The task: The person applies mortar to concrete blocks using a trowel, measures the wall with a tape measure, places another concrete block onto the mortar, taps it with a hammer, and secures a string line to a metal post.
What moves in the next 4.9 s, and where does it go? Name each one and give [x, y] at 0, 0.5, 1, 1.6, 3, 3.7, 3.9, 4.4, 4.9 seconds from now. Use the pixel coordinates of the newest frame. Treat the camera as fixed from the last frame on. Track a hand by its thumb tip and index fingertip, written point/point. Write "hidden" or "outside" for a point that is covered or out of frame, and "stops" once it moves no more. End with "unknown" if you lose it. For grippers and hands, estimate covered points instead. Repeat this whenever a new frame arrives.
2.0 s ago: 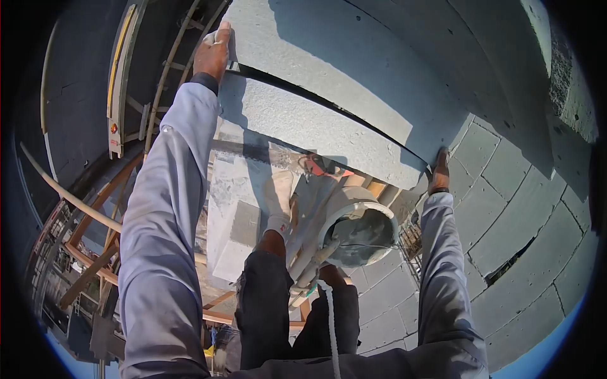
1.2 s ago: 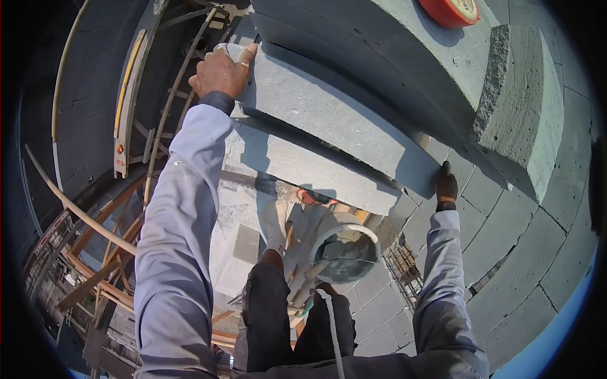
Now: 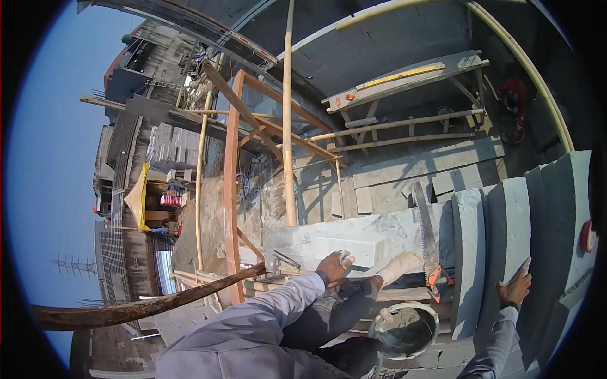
long grey concrete block: [507, 242] [469, 350] outside outside [128, 296] [131, 309] [143, 314] [136, 321] [145, 330]
left hand: [351, 258]/[346, 255] [373, 320]/[378, 308] outside outside [150, 316]/[152, 316] [151, 317]/[153, 317] [160, 318]/[162, 316] [143, 321]/[146, 320] [151, 320]/[153, 320]
right hand: [504, 287]/[532, 259] outside/[505, 376] outside outside [128, 312]/[117, 288] [130, 308]/[119, 297] [137, 306]/[129, 301] [124, 305]/[122, 308] [134, 312]/[135, 322]

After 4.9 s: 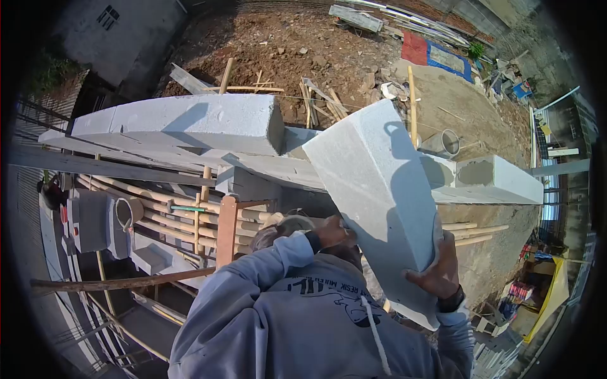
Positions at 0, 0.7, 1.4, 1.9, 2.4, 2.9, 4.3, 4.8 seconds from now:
long grey concrete block: [379, 199] [345, 157] [344, 143] [347, 139] [350, 137] [352, 140] [393, 150] [411, 145]
left hand: [353, 240]/[357, 233] [364, 182]/[368, 184] [374, 180]/[374, 173] [371, 166]/[372, 169] [362, 171]/[369, 171] [286, 164]/[282, 159] unknown
right hand: [410, 274]/[439, 227] [421, 195]/[404, 134] [411, 170]/[386, 113] [413, 166]/[388, 115] [408, 165]/[400, 128] [408, 165]/[394, 123] [464, 183]/[469, 152] [477, 160]/[492, 149]

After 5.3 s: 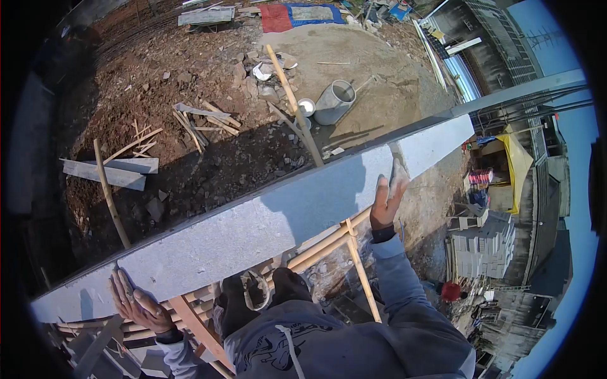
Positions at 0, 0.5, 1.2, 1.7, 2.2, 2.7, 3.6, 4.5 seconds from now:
long grey concrete block: [261, 227] [253, 237] [256, 234] [246, 226] [212, 237] [239, 227] [256, 197] [256, 197]
left hand: [138, 295]/[120, 271] [135, 294]/[119, 273] [135, 294]/[119, 272] [133, 294]/[118, 274] [137, 289]/[116, 275] [136, 290]/[119, 273] [133, 285]/[116, 266] [145, 322]/[123, 319]
right hand: [383, 179]/[397, 162] [387, 181]/[396, 163] [388, 181]/[399, 162] [389, 179]/[398, 166] [282, 197]/[295, 223] [186, 253]/[213, 270] [349, 241]/[352, 251] [269, 261]/[278, 258]

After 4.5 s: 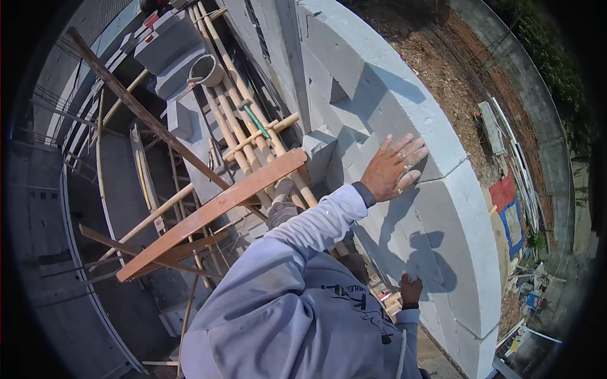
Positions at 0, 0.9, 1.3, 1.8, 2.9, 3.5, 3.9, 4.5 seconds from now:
green-handled hammer: [253, 117] [247, 116] [238, 110] [274, 135] [503, 238] [502, 258] [521, 314] [507, 317]
left hand: [415, 174]/[425, 150] [277, 171]/[275, 172] [276, 173]/[274, 174] [251, 173]/[251, 177] [458, 183]/[465, 167] stops
right hand: [405, 273]/[404, 279] [267, 136]/[272, 130] [244, 121]/[246, 123] [299, 172]/[303, 169] [485, 246]/[489, 245] [482, 268]/[484, 267] [495, 315]/[498, 311] [484, 320]/[487, 317]

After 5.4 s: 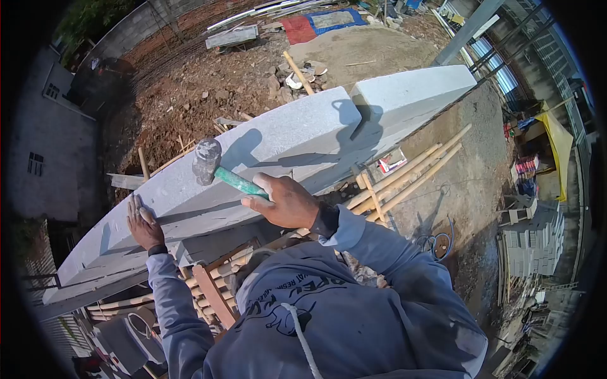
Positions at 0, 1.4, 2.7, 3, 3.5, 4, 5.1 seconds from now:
green-handled hammer: [224, 173] [264, 225] [190, 289] stops
left hand: [143, 209]/[137, 195] [221, 326]/[226, 325] [253, 328]/[256, 326] [232, 326]/[237, 324] [219, 315]/[224, 315] [189, 272]/[188, 274] [247, 337]/[252, 337]
right hand: [247, 203]/[262, 192] [272, 239]/[279, 231] [197, 293]/[192, 286] [192, 284]/[191, 276] [222, 263]/[225, 254] [333, 238]/[340, 241] [232, 228]/[236, 225]

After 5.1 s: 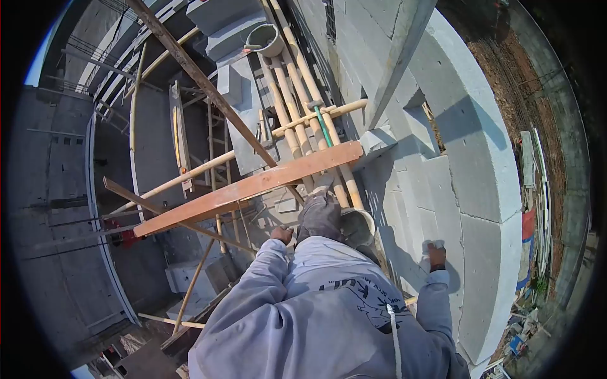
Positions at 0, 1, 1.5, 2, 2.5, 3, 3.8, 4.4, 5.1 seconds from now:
white mortar bucket with trowel: [356, 229] [348, 233] [350, 232] [352, 231] [377, 249] [395, 302] [328, 350] [359, 341] [384, 337]
left hand: [292, 227]/[287, 227] [313, 202]/[309, 197] [300, 201]/[297, 197] [281, 206]/[280, 201] [335, 176]/[332, 174] [480, 322]/[481, 315] [479, 373]/[484, 369] [482, 373]/[485, 369] [486, 369]/[489, 364]
right hand: [427, 243]/[428, 245] [373, 234]/[382, 232] [364, 225]/[373, 225] [369, 223]/[371, 227] [369, 259]/[369, 261] [385, 307]/[383, 306] [330, 365]/[325, 364] [360, 349]/[354, 347] [385, 348]/[381, 347]

